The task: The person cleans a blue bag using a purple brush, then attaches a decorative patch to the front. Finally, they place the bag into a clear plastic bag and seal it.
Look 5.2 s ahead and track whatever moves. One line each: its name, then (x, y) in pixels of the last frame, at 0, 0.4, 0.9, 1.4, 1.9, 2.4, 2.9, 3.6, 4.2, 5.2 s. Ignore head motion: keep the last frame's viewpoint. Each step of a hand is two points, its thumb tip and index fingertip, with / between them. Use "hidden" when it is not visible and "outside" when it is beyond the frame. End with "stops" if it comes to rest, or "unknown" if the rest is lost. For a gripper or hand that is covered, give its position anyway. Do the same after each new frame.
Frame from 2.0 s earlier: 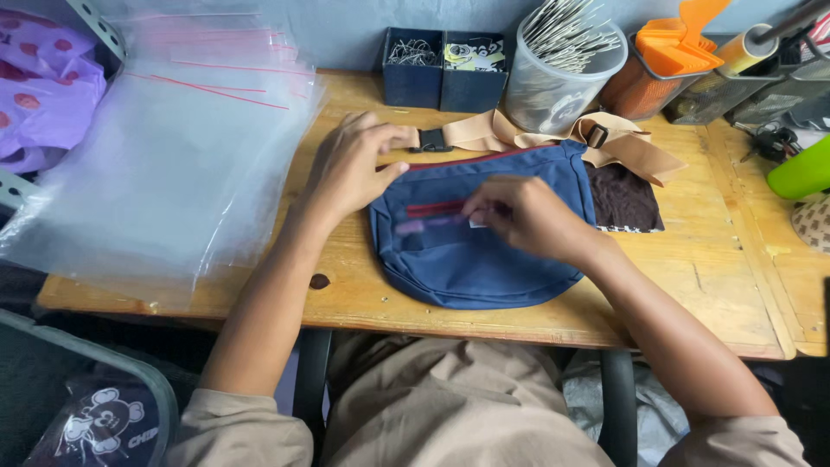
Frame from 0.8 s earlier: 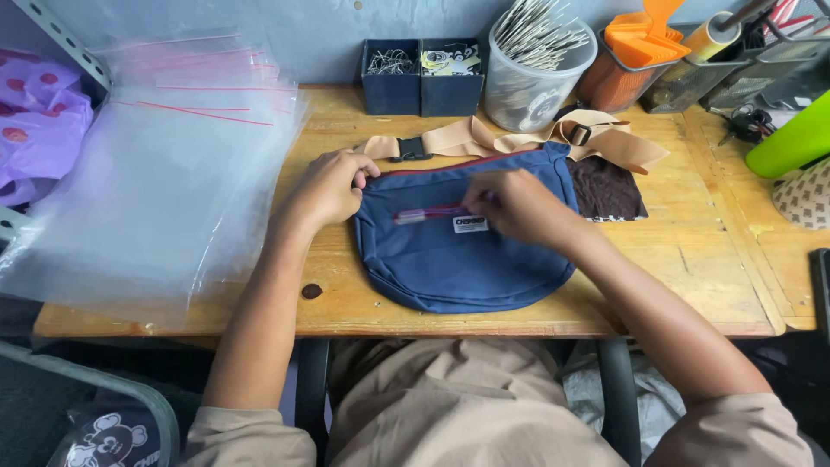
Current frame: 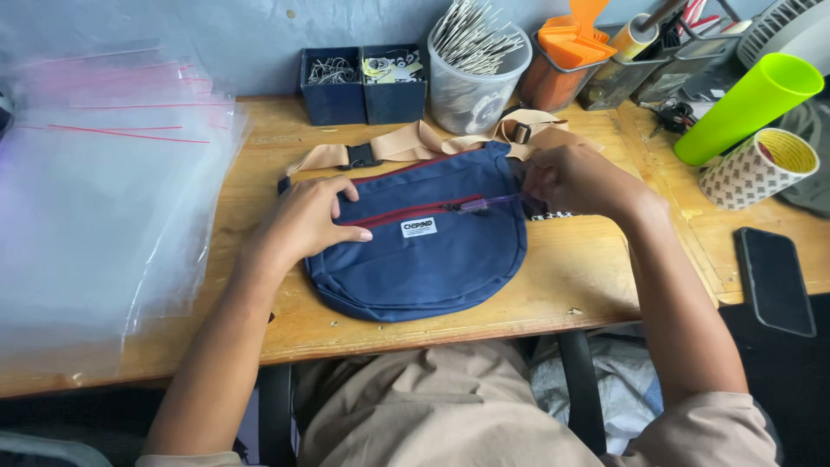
navy blue bag with tan strap: (415, 236) (408, 231) (362, 233) (367, 231) (366, 231) (367, 232) (371, 226) (362, 217) stops
purple toothbrush: (511, 198) (516, 162) (490, 215) (448, 230) (432, 272) (463, 309) (502, 201) (475, 223) (507, 184) (488, 202)
left hand: (361, 240)/(355, 204) (386, 258)/(386, 198) (331, 252)/(345, 199) (336, 248)/(349, 196) (334, 249)/(347, 197) (335, 249)/(351, 198) (430, 303)/(422, 282) (413, 229)/(407, 240) (402, 214)/(395, 230) (394, 197)/(405, 199)
right hand: (543, 190)/(529, 185) (534, 163)/(530, 156) (510, 210)/(503, 204) (471, 227)/(466, 225) (456, 261)/(449, 261) (479, 289)/(470, 295) (525, 210)/(523, 202) (494, 219)/(492, 219) (534, 193)/(532, 185) (503, 207)/(500, 200)

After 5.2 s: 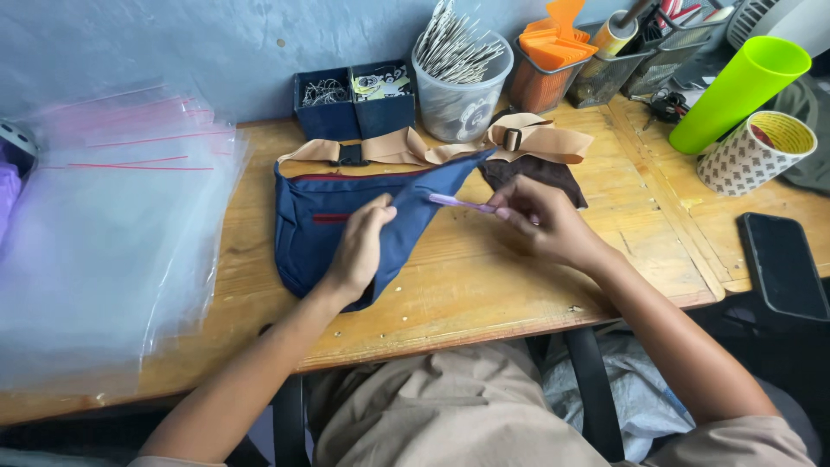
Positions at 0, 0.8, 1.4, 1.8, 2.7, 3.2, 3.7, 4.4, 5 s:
navy blue bag with tan strap: (363, 227) (370, 231) (368, 231) (395, 244) (418, 255) (413, 257) (415, 243) (415, 236) (421, 223)
purple toothbrush: (480, 206) (489, 192) (500, 189) (503, 175) (337, 243) (329, 241) (337, 244) (363, 253) (362, 290)
left hand: (389, 208)/(401, 209) (374, 211)/(381, 210) (375, 208)/(382, 208) (405, 206)/(442, 226) (300, 211)/(300, 199) (303, 185)/(285, 206) (302, 197)/(294, 171) (335, 283)/(336, 271) (357, 261)/(351, 252)
right hand: (496, 210)/(492, 204) (508, 199)/(506, 198) (519, 199)/(518, 196) (528, 189)/(525, 180) (352, 224)/(352, 224) (344, 217)/(350, 221) (342, 250)/(359, 238) (375, 281)/(387, 261) (384, 297)/(391, 284)

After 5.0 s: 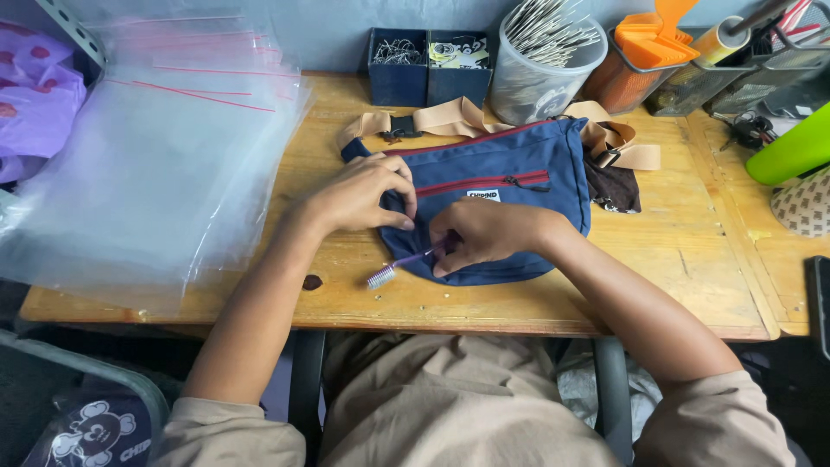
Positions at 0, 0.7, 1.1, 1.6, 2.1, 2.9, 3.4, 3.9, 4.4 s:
navy blue bag with tan strap: (485, 202) (483, 202) (484, 199) (488, 204) (486, 201) (493, 222) (480, 203) (484, 202) (451, 202)
purple toothbrush: (415, 258) (452, 221) (443, 204) (441, 200) (449, 220) (500, 221) (470, 231) (485, 239) (542, 215)
left hand: (412, 229)/(408, 219) (427, 216)/(411, 199) (396, 195)/(401, 177) (403, 194)/(396, 175) (403, 190)/(399, 181) (452, 276)/(445, 252) (443, 224)/(434, 221) (437, 211)/(429, 213) (440, 170)/(435, 179)
right hand: (437, 269)/(444, 258) (464, 217)/(479, 209) (453, 202)/(465, 187) (454, 199)/(464, 188) (464, 215)/(462, 202) (517, 218)/(522, 208) (488, 229)/(498, 217) (498, 238)/(522, 229) (551, 203)/(575, 204)

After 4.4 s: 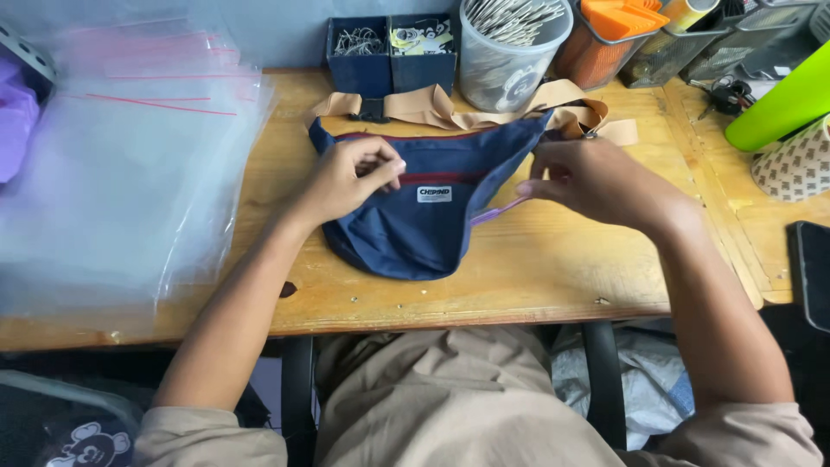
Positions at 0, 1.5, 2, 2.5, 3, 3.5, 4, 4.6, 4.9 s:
navy blue bag with tan strap: (418, 197) (441, 202) (423, 211) (399, 208) (422, 220) (422, 232) stops
purple toothbrush: (512, 204) (573, 125) (531, 124) (624, 79) (519, 155) (513, 154) (539, 114) (539, 152) (534, 175)
dark brown cloth: hidden hidden (547, 133) (611, 137) (639, 128) stops
left hand: (403, 165)/(399, 175) (398, 178)/(381, 147) (397, 197)/(395, 135) (341, 137)/(329, 151) (383, 188)/(363, 146) (371, 168)/(357, 160) (421, 229)/(420, 188) (423, 233)/(419, 172) (429, 234)/(424, 169)
right hand: (520, 190)/(544, 189) (557, 180)/(552, 165) (526, 151)/(531, 135) (614, 99)/(616, 94) (530, 181)/(526, 148) (536, 163)/(533, 152) (557, 120)/(559, 121) (554, 153)/(553, 149) (553, 176)/(548, 173)

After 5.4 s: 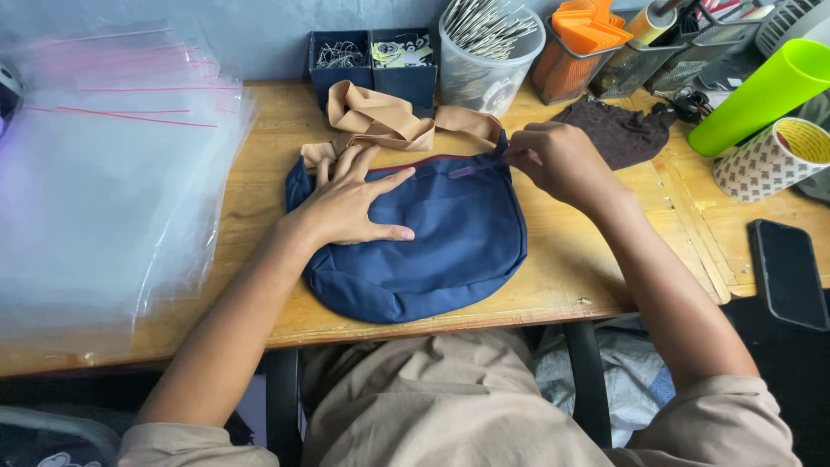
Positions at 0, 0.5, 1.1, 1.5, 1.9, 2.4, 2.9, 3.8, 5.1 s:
navy blue bag with tan strap: (412, 236) (434, 230) (440, 218) (442, 222) (446, 226) (440, 238) (443, 234) (444, 226) (456, 218)
purple toothbrush: (495, 162) (481, 174) (392, 174) (395, 166) (387, 175) (526, 171) (540, 178) (552, 234) (567, 174)
left hand: (420, 236)/(410, 172) (361, 201)/(363, 153) (330, 203)/(319, 159) (327, 203)/(337, 156) (344, 191)/(331, 186) (335, 197)/(332, 190) (341, 196)/(345, 191) (353, 200)/(346, 186) (348, 193)/(359, 175)
right hand: (512, 162)/(513, 160) (497, 173)/(495, 168) (410, 181)/(413, 176) (411, 184)/(414, 179) (398, 187)/(402, 186) (543, 188)/(543, 183) (554, 185)/(560, 184) (577, 232)/(572, 234) (584, 185)/(586, 186)

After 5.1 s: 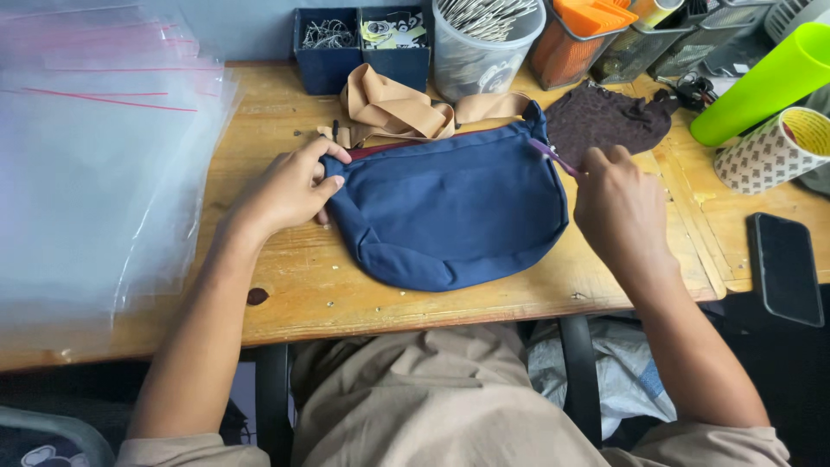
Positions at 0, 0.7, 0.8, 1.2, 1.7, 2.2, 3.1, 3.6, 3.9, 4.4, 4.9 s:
navy blue bag with tan strap: (449, 210) (454, 212) (453, 211) (453, 213) (453, 209) (445, 216) (419, 219) (421, 219) (429, 221) (432, 222) (385, 210)
purple toothbrush: (565, 165) (409, 172) (410, 194) (438, 193) (482, 166) (498, 256) (574, 144) (541, 159) (428, 171) (391, 156) (563, 112)
left hand: (336, 184)/(347, 164) (349, 202)/(360, 150) (350, 199)/(362, 145) (351, 199)/(365, 147) (348, 195)/(359, 179) (356, 225)/(353, 182) (322, 230)/(321, 191) (322, 231)/(321, 191) (324, 208)/(319, 179) (320, 212)/(312, 181) (279, 130)/(272, 104)
right hand: (582, 176)/(585, 177) (430, 174)/(432, 172) (427, 189)/(430, 189) (463, 194)/(458, 195) (504, 174)/(499, 169) (505, 255)/(502, 254) (611, 157)/(595, 149) (584, 164)/(560, 162) (459, 178)/(453, 169) (407, 160)/(411, 162) (588, 123)/(585, 121)

